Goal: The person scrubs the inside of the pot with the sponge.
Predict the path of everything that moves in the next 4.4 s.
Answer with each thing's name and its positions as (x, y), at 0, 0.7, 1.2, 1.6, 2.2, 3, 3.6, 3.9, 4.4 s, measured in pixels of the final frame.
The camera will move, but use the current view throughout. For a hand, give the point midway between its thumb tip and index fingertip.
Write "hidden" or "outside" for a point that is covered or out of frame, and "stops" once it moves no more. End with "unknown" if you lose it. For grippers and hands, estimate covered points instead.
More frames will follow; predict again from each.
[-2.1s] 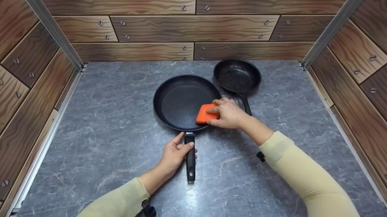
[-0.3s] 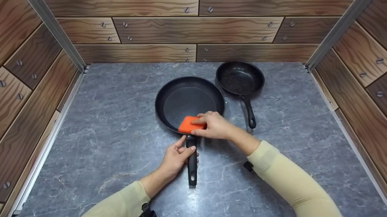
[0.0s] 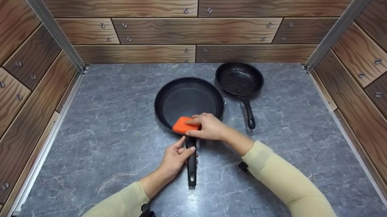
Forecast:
orange sponge: (185, 125) (178, 124) (169, 120) (164, 115) (162, 107) (163, 103) (166, 101) (167, 101) (169, 97)
right hand: (192, 130) (184, 128) (175, 125) (170, 118) (167, 110) (168, 109) (171, 108) stops

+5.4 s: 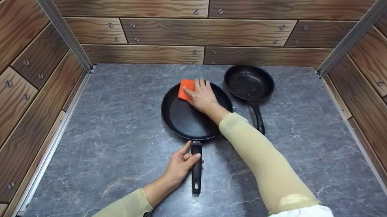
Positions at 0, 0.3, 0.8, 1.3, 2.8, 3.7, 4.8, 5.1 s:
orange sponge: (187, 90) (193, 87) (199, 86) (205, 86) (218, 91) (222, 96) (226, 105) (225, 108)
right hand: (192, 98) (197, 95) (203, 93) (209, 91) (223, 98) (230, 107) (235, 116) (234, 117)

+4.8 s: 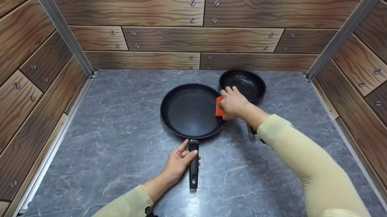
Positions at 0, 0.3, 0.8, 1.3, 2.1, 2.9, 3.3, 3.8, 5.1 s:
orange sponge: (221, 106) (220, 109) (221, 113) (218, 119) (212, 125) (201, 131) (196, 131) (191, 130) (177, 118)
right hand: (230, 117) (229, 118) (227, 121) (225, 126) (217, 132) (206, 135) (201, 135) (196, 134) (181, 124)

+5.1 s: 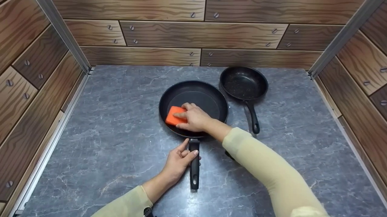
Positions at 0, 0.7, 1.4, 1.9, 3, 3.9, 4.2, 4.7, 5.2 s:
orange sponge: (177, 116) (176, 108) (187, 99) (198, 98) (205, 105) (205, 114) (204, 117) (199, 120) (191, 123)
right hand: (181, 123) (180, 114) (190, 105) (200, 104) (209, 112) (210, 122) (209, 124) (204, 128) (197, 130)

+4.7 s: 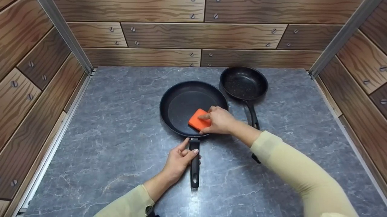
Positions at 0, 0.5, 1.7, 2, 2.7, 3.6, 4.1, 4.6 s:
orange sponge: (200, 120) (192, 123) (176, 113) (175, 112) (178, 106) (192, 101) (200, 103) (207, 97)
right hand: (205, 127) (197, 129) (181, 119) (180, 118) (182, 112) (196, 107) (204, 109) (212, 104)

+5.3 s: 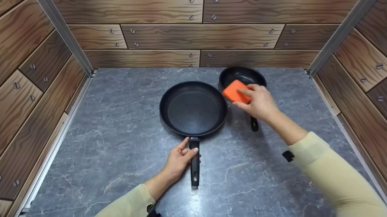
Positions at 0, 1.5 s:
orange sponge: (236, 92) (268, 113)
right hand: (241, 100) (270, 117)

